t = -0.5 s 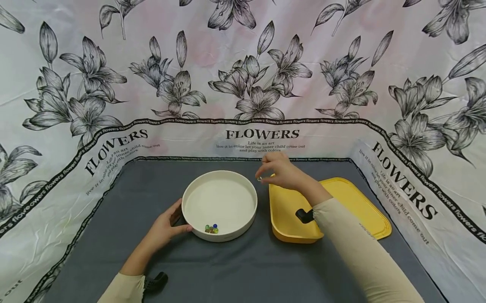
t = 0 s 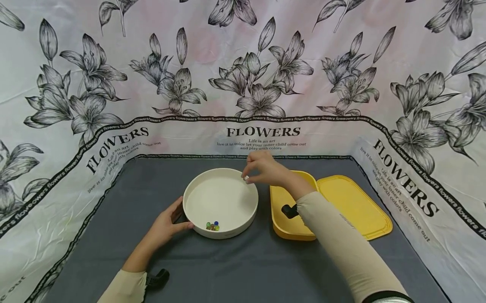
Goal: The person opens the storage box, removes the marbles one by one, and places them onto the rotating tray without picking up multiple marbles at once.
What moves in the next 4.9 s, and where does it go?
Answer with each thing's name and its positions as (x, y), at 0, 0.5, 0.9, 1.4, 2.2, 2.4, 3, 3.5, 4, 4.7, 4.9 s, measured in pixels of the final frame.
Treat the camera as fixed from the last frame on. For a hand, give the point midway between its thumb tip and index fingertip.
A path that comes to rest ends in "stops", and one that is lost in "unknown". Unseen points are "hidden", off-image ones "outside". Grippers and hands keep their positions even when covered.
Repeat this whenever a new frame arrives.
clear gray-green marble: (246, 178) (228, 183) (219, 199) (208, 221) stops
right hand: (248, 181) (234, 182) (223, 186) (244, 175) (288, 165) (299, 171) (305, 181) (304, 186) (306, 191) (307, 189) (308, 187)

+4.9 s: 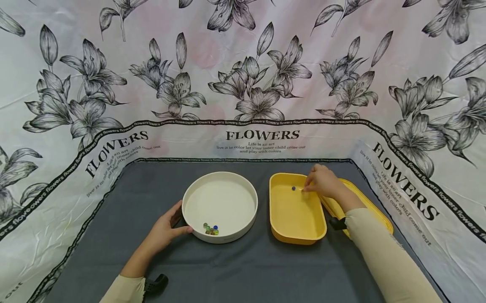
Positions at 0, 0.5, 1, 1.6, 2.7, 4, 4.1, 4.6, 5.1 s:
yellow-green marble: (302, 190) (304, 184) (300, 177) (287, 177) (255, 177) (202, 230) stops
right hand: (308, 190) (307, 184) (303, 180) (289, 180) (257, 179) (247, 177) (256, 173) (287, 178) (303, 193)

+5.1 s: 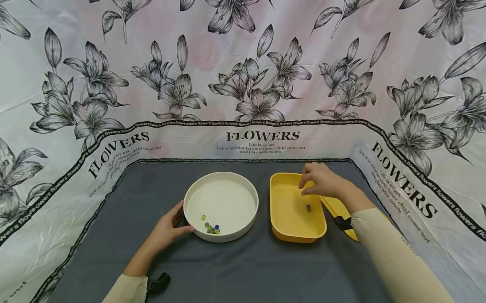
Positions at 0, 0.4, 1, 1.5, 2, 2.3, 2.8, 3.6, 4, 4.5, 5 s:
reddish-brown marble: (309, 210) (309, 210) (308, 209) (310, 211) (309, 211) (308, 211) (307, 197) (300, 179) (297, 175) (287, 173) (272, 173)
right hand: (303, 192) (309, 199) (310, 209) (311, 209) (311, 209) (311, 211) (308, 196) (302, 181) (298, 176) (289, 175) (275, 174)

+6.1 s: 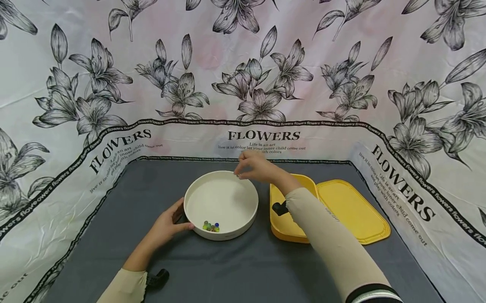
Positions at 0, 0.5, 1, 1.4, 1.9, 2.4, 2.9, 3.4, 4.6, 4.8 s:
reddish-brown marble: (237, 175) (226, 179) (227, 193) stops
blue marble: (306, 198) (306, 198) (306, 198) (306, 198) (306, 198) (306, 198) (305, 195) hidden (300, 185) (296, 183)
right hand: (240, 178) (229, 180) (231, 179) (256, 164) (299, 166) (307, 186) (304, 193) (308, 196) (302, 186) (299, 185)

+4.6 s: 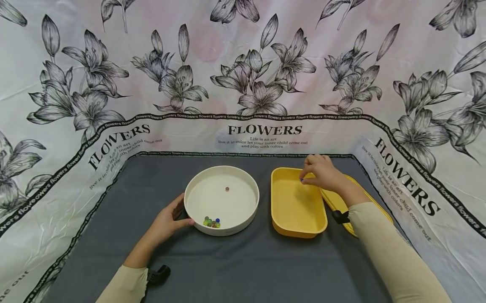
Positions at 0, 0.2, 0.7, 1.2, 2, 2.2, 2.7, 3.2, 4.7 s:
blue marble: (301, 181) (298, 178) (296, 175) (288, 173) (276, 172) (273, 172) (264, 172) (255, 172) (230, 176)
right hand: (304, 182) (301, 180) (298, 177) (291, 176) (278, 173) (275, 174) (267, 174) (258, 174) (233, 177)

